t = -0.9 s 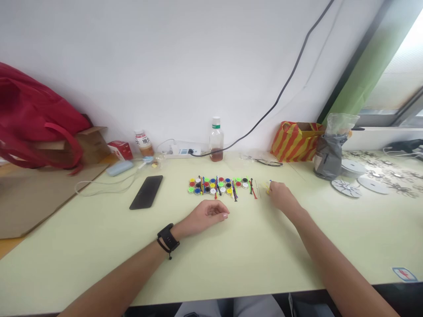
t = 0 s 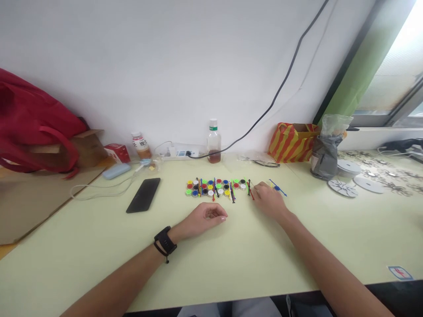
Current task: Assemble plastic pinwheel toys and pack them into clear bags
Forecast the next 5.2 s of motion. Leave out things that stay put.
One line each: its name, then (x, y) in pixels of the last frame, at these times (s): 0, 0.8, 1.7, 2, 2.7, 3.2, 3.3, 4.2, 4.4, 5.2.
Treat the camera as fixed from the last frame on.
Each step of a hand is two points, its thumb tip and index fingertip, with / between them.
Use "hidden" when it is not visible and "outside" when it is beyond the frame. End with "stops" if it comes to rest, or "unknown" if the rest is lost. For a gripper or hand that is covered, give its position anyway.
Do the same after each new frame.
white plastic blade stick: (254, 189) (253, 190) (250, 200) (242, 192) (238, 214) (228, 212) (228, 213) (221, 208) (218, 210) (218, 214)
white round plastic hub: (243, 186) (243, 186) (243, 198) (242, 196) hidden hidden hidden (223, 205) (222, 206) (223, 212)
left hand: (227, 219)/(227, 220) (227, 219)/(227, 221) (227, 221)/(227, 219) (226, 220)/(228, 214) (228, 223)/(229, 214) (229, 224)/(228, 218) (228, 223)/(228, 218) (226, 213)/(226, 204) (226, 212)/(227, 207) (225, 215)/(225, 212)
right hand: (255, 191)/(256, 199) (255, 191)/(249, 190) (250, 206)/(251, 209) (246, 193)/(240, 195) (234, 217)/(239, 217) (225, 217)/(227, 221) (225, 218)/(226, 222) (229, 206)/(222, 203) (228, 208)/(222, 204) (228, 211)/(228, 207)

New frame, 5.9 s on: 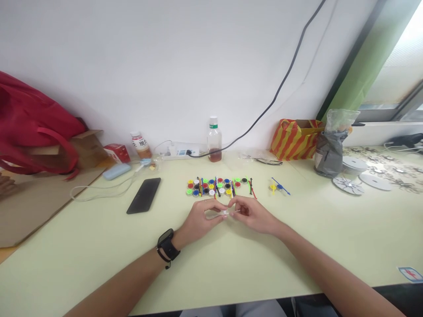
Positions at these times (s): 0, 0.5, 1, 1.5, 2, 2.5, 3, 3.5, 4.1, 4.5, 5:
white plastic blade stick: (221, 214) (222, 215) (227, 213) (226, 211) (227, 214) (232, 200) (251, 190) (263, 183) hidden hidden hidden
white round plastic hub: (225, 212) (224, 214) (225, 210) (224, 207) (226, 210) (230, 203) hidden hidden hidden hidden hidden
left hand: (227, 216)/(228, 213) (227, 217)/(226, 216) (226, 211)/(226, 206) (223, 208)/(223, 203) (226, 214)/(225, 208) (225, 209)/(223, 199) (223, 207)/(223, 200) (224, 209)/(224, 203) (225, 211)/(224, 208) stops
right hand: (232, 215)/(230, 212) (231, 215)/(230, 212) (236, 204)/(230, 189) (235, 213)/(241, 217) (228, 211)/(230, 215) (232, 203)/(234, 206) (265, 182)/(264, 184) (270, 186)/(269, 187) (257, 188)/(256, 192) (263, 186)/(261, 190) (263, 190)/(260, 189)

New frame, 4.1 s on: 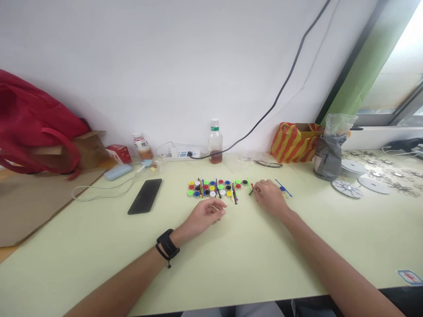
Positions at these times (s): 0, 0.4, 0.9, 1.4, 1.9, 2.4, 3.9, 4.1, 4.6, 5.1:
red plastic blade stick: (252, 187) (255, 185) (258, 186) (260, 187) (262, 189) (262, 189) hidden hidden (253, 189) (244, 192)
left hand: (226, 212)/(226, 209) (226, 212)/(225, 211) (226, 213)/(226, 212) (227, 214)/(227, 213) (228, 215)/(228, 215) stops
right hand: (258, 190)/(257, 194) (264, 188)/(261, 192) (264, 192)/(261, 191) (263, 196)/(263, 193) (261, 191)/(265, 190) (261, 189)/(268, 192) (254, 194)/(257, 194) (257, 188)/(254, 189) (253, 185)/(254, 189) (251, 187)/(249, 189)

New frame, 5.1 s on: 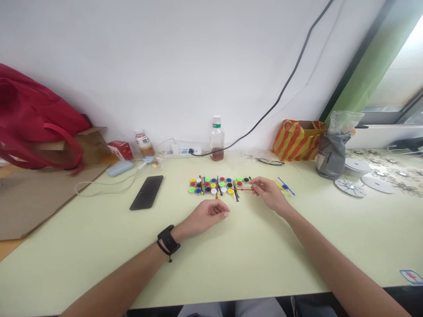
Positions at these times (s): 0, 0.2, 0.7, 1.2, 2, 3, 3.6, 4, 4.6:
red plastic blade stick: (245, 189) (245, 189) (245, 189) (250, 182) (252, 181) (252, 184) (251, 192) (255, 183) (255, 187)
right hand: (252, 184)/(250, 186) (251, 187)/(249, 188) (246, 190)/(246, 191) (254, 182)/(256, 181) (260, 181)/(261, 182) (261, 186)/(262, 187) (262, 189)/(264, 189) (263, 188)/(263, 185) (264, 191)/(261, 190)

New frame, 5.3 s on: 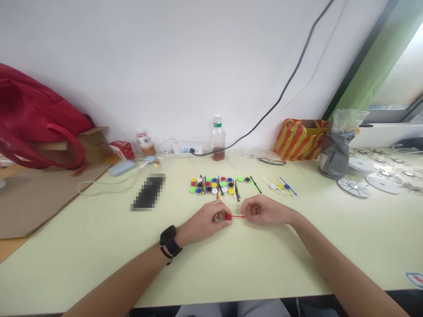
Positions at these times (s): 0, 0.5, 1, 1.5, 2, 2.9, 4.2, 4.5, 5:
red plastic blade stick: (238, 216) (237, 206) (227, 204) (231, 207) (229, 210) (229, 204) (229, 208) stops
red round plastic hub: (228, 217) (223, 209) (226, 205) (226, 207) (225, 210) (227, 203) stops
left hand: (232, 223)/(232, 220) (231, 216)/(228, 209) (232, 216)/(233, 203) (230, 212)/(232, 208) (230, 215)/(230, 213) (228, 208)/(226, 202) stops
right hand: (248, 221)/(242, 219) (241, 208)/(241, 210) (234, 208)/(230, 207) (232, 208)/(232, 204) (232, 211)/(231, 206) (239, 200)/(241, 213) (237, 203)/(244, 217) (233, 210)/(235, 209) (237, 208)/(231, 194)

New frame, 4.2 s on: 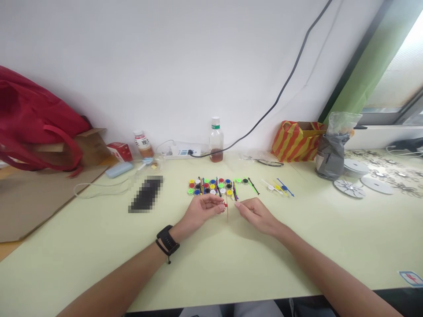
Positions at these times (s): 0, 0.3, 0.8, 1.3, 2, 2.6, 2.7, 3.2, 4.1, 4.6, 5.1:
red plastic blade stick: (227, 209) (227, 207) (227, 209) (228, 207) (228, 209) (226, 207) (226, 206) (227, 210) (259, 175) (270, 183) hidden
red round plastic hub: (225, 205) (226, 206) (225, 206) (226, 207) (226, 209) (224, 207) (224, 206) (225, 205) (261, 178) hidden hidden
left hand: (225, 208)/(224, 202) (225, 208)/(225, 202) (224, 208)/(225, 202) (226, 209)/(226, 204) (226, 209)/(226, 206) (224, 206)/(224, 203) (224, 206)/(224, 203) (225, 206)/(224, 204) (227, 210)/(227, 212) stops
right hand: (235, 205)/(242, 218) (231, 211)/(234, 210) (235, 209)/(229, 196) (230, 212)/(233, 210) (237, 200)/(242, 222) (232, 211)/(229, 195) (232, 210)/(228, 193) (230, 209)/(230, 204) (259, 181)/(259, 182) (273, 189)/(274, 189) (255, 191)/(251, 193)

